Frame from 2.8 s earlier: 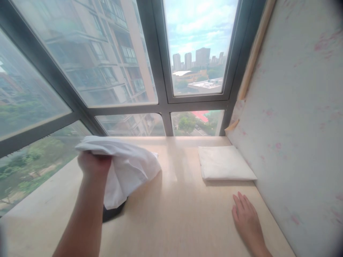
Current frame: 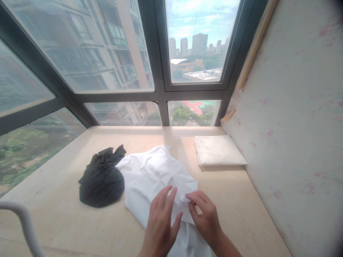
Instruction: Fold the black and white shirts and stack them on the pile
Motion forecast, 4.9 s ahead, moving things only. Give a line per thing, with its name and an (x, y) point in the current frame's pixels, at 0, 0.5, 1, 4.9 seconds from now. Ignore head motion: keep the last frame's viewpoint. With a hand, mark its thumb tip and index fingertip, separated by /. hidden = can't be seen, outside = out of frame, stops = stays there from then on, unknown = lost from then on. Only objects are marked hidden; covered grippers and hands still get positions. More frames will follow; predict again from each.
left hand: (175, 211)/(176, 192) (167, 202)/(166, 206) (149, 192)/(149, 191) (121, 183)/(120, 176)
right hand: (192, 203)/(186, 199) (193, 227)/(190, 217) (199, 245)/(194, 241) (221, 216)/(214, 213)

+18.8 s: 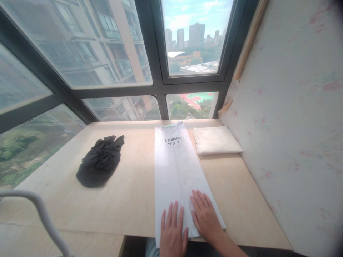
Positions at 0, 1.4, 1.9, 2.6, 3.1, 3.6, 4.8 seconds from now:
white shirt with black lettering: (180, 176) (180, 176) (180, 183) (179, 175) (177, 173) (176, 172) (176, 192)
left hand: (186, 225)/(184, 207) (178, 241)/(183, 236) unknown
right hand: (196, 211)/(190, 197) (209, 241)/(202, 240) (225, 232)/(215, 231) (198, 163)/(198, 159) (199, 161)/(195, 155) (183, 172)/(178, 165) (209, 223)/(201, 224)

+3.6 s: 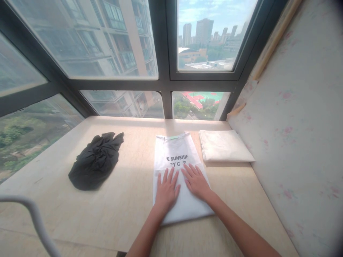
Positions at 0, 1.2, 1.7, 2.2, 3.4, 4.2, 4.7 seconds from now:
white shirt with black lettering: (180, 178) (178, 203) (178, 203) (180, 204) (174, 178) (183, 202) (186, 208)
left hand: (177, 184)/(179, 172) (168, 255)/(176, 241) unknown
right hand: (187, 179)/(181, 170) (218, 246)/(207, 246) (226, 242)/(213, 242) (227, 211)/(221, 204) (191, 158)/(189, 150) (196, 184)/(194, 173) (214, 202)/(212, 200)

